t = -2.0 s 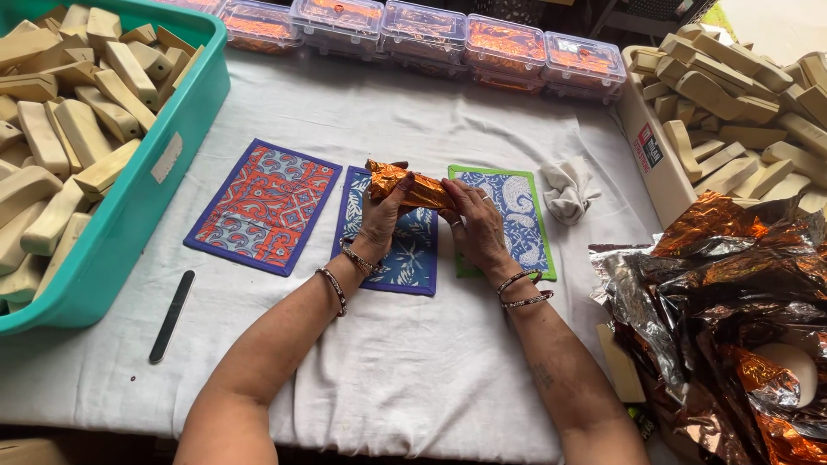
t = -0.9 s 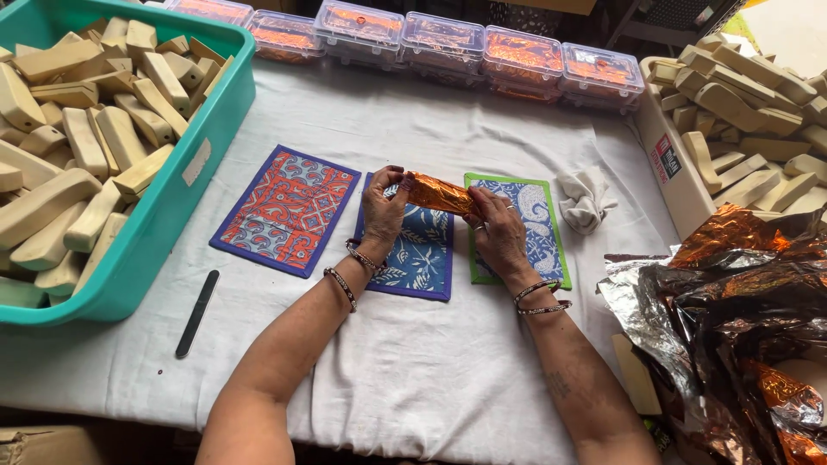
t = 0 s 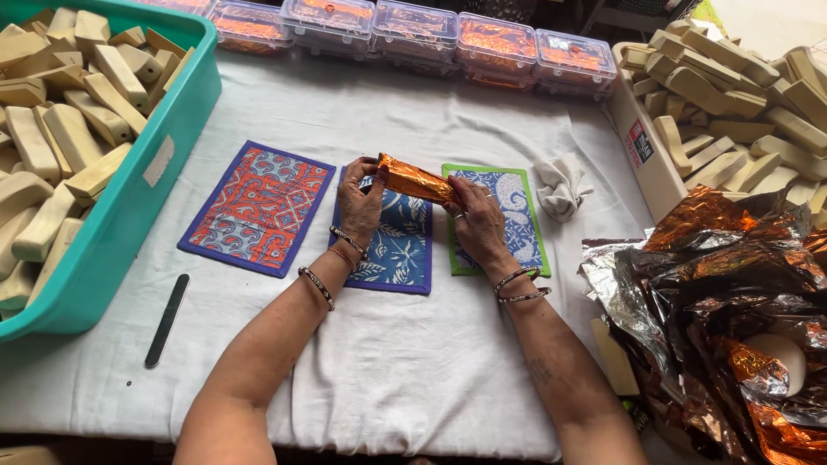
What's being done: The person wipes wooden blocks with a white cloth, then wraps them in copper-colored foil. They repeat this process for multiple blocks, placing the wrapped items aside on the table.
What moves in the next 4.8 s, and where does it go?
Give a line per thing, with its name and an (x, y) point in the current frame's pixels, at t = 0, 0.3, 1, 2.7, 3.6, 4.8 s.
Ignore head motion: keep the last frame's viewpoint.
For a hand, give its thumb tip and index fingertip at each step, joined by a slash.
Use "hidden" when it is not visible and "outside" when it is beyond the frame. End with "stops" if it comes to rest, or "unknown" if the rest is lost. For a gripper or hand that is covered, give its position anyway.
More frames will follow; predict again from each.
copper foil-wrapped bundle: (417, 181) (441, 159) (484, 153) (460, 168) (461, 166) (628, 177)
left hand: (388, 167)/(386, 170) (395, 174)/(386, 163) (437, 243)/(428, 202) unknown
right hand: (448, 205)/(451, 177) (467, 192)/(472, 168) (495, 182)/(494, 171) (474, 190)/(482, 173) (476, 192)/(490, 173) (625, 205)/(645, 198)

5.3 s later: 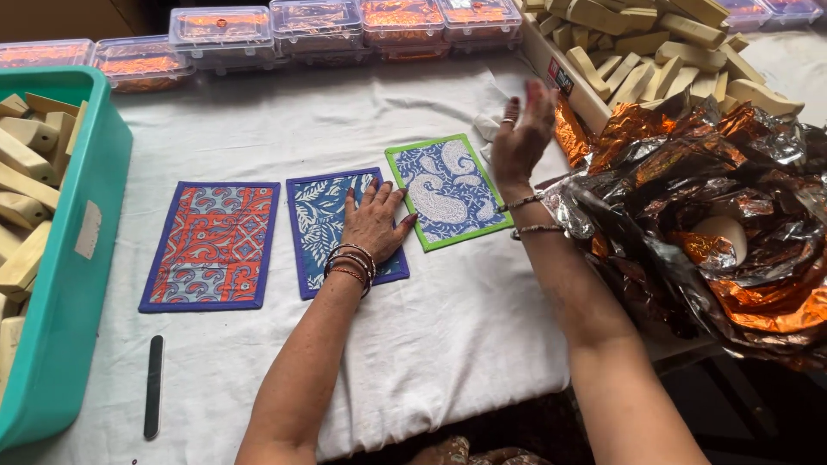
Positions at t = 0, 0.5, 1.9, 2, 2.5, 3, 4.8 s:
green and black candy wrapper: hidden hidden (416, 212) (404, 198) (383, 179) hidden hidden
left hand: (416, 217)/(403, 189) (410, 218)/(398, 191) (425, 218)/(424, 201) (415, 209)/(414, 194) (391, 185)/(389, 178) (407, 195)/(407, 181) (405, 193)/(401, 172)
right hand: (511, 105)/(530, 87) (577, 328)/(577, 316) (432, 205)/(428, 204) (417, 193)/(414, 194) (391, 177)/(386, 140) (381, 202)/(371, 157) unknown

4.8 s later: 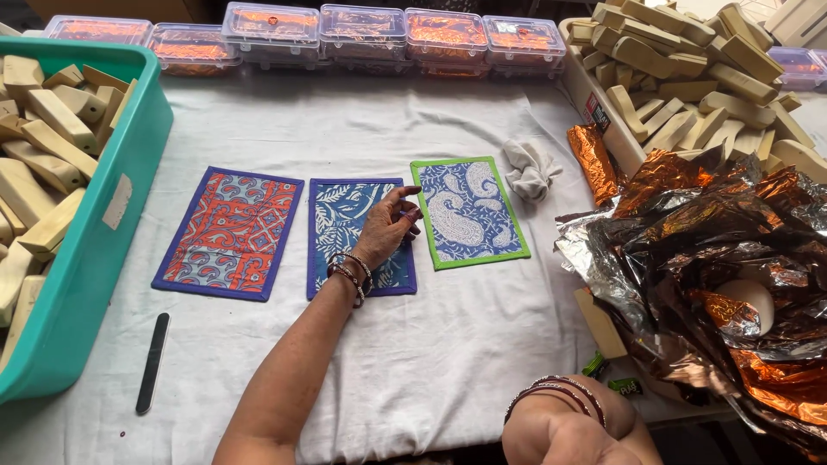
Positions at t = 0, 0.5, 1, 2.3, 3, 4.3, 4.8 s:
left hand: (420, 211)/(420, 190) (419, 212)/(421, 193) (416, 209)/(420, 189) (401, 191)/(405, 190) (403, 195)/(404, 193) (487, 276)/(502, 256) outside/(461, 464)

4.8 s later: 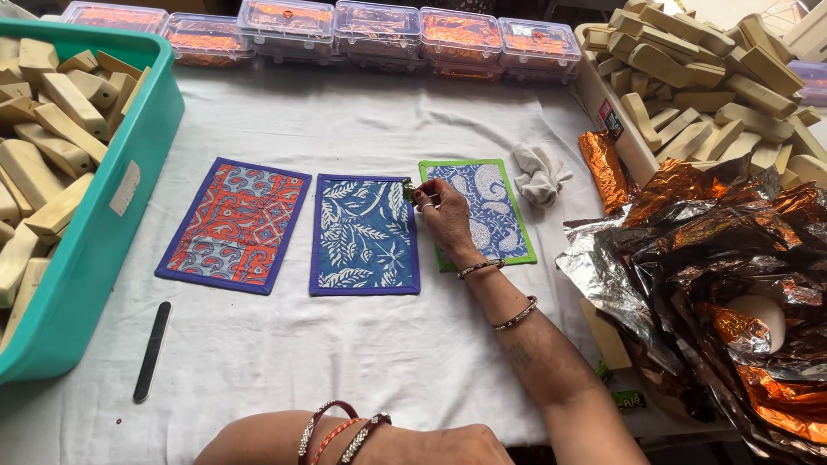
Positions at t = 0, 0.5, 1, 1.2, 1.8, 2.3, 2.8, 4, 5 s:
white cloth: (540, 173) (540, 173) (540, 173) (540, 173) (540, 173) (540, 173) (540, 173) (540, 173) (399, 200)
green and black candy wrapper: (411, 192) (422, 189) (425, 215) (461, 337) hidden hidden hidden hidden hidden
left hand: outside (436, 202)/(418, 172) (416, 218)/(411, 196) (416, 222)/(409, 198) (414, 223)/(407, 201) (414, 225)/(406, 203) (412, 227)/(406, 204) (409, 215)/(390, 178) (335, 181)/(317, 154)
right hand: (418, 193)/(419, 193) (422, 186)/(427, 182) (436, 221)/(432, 216) (476, 334)/(469, 333) outside (783, 276)/(787, 261) (732, 249)/(726, 218) (458, 178)/(476, 150) (404, 217)/(402, 196)

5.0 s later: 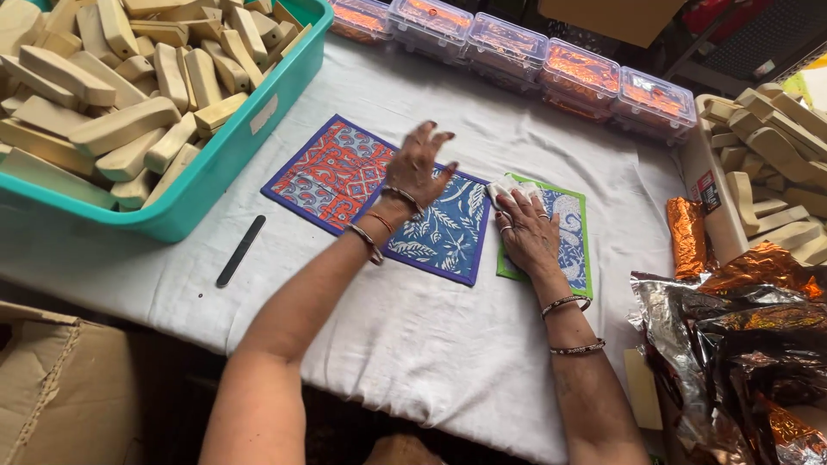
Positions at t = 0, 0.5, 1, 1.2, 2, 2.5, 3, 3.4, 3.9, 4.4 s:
white cloth: (513, 194) (517, 196) (515, 194) (516, 194) (517, 194) (521, 192) (521, 193) (521, 189) (526, 190) (539, 190)
single pale wooden block: hidden hidden hidden hidden hidden (159, 37) (162, 31) (186, 42) (411, 116) (493, 178)
small bunch of wooden blocks: hidden hidden hidden hidden hidden hidden hidden hidden (434, 138) (513, 223)
left hand: (451, 161)/(445, 132) (161, 134)/(130, 107) (189, 87)/(142, 63) (148, 72)/(87, 28) (147, 58)/(125, 29) (201, 92)/(175, 71) (189, 70)/(139, 51) (220, 79)/(170, 57) (399, 131)/(398, 110) (505, 186)/(485, 181)
right hand: (497, 215)/(500, 195) (499, 216)/(501, 197) (500, 217)/(503, 198) (501, 217)/(503, 198) (501, 218)/(504, 200) (504, 220)/(507, 201) (504, 220)/(507, 201) (506, 219)/(508, 201) (508, 215)/(512, 198) (523, 208)/(524, 199)

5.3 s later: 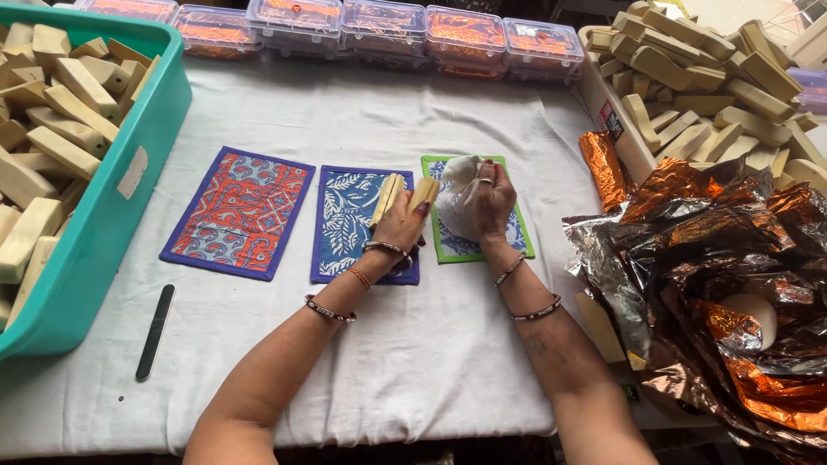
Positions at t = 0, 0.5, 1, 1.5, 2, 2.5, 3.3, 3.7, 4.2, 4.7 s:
white cloth: (460, 194) (417, 192) (379, 211) (419, 188) (449, 175) (396, 191) (425, 183) (357, 207) (454, 178) (409, 188)
single pale wooden block: (421, 200) (428, 228) (421, 228) (414, 229) (429, 207) (427, 218) (423, 235) (419, 193) (414, 210) (420, 235)
left hand: (427, 201)/(419, 198) (427, 208)/(434, 213) (415, 207)/(429, 208) (409, 195)/(423, 202) (439, 210)/(430, 206) (420, 209)/(428, 220) (428, 204)/(439, 209) (392, 197)/(409, 196) (428, 202)/(428, 200) (420, 202)/(430, 211)
right hand: (487, 162)/(474, 171) (437, 179)/(434, 188) (402, 204)/(401, 199) (424, 191)/(423, 185) (474, 163)/(461, 175) (414, 188)/(413, 188) (448, 176)/(441, 182) (388, 212)/(388, 195) (472, 163)/(460, 174) (424, 183)/(422, 179)

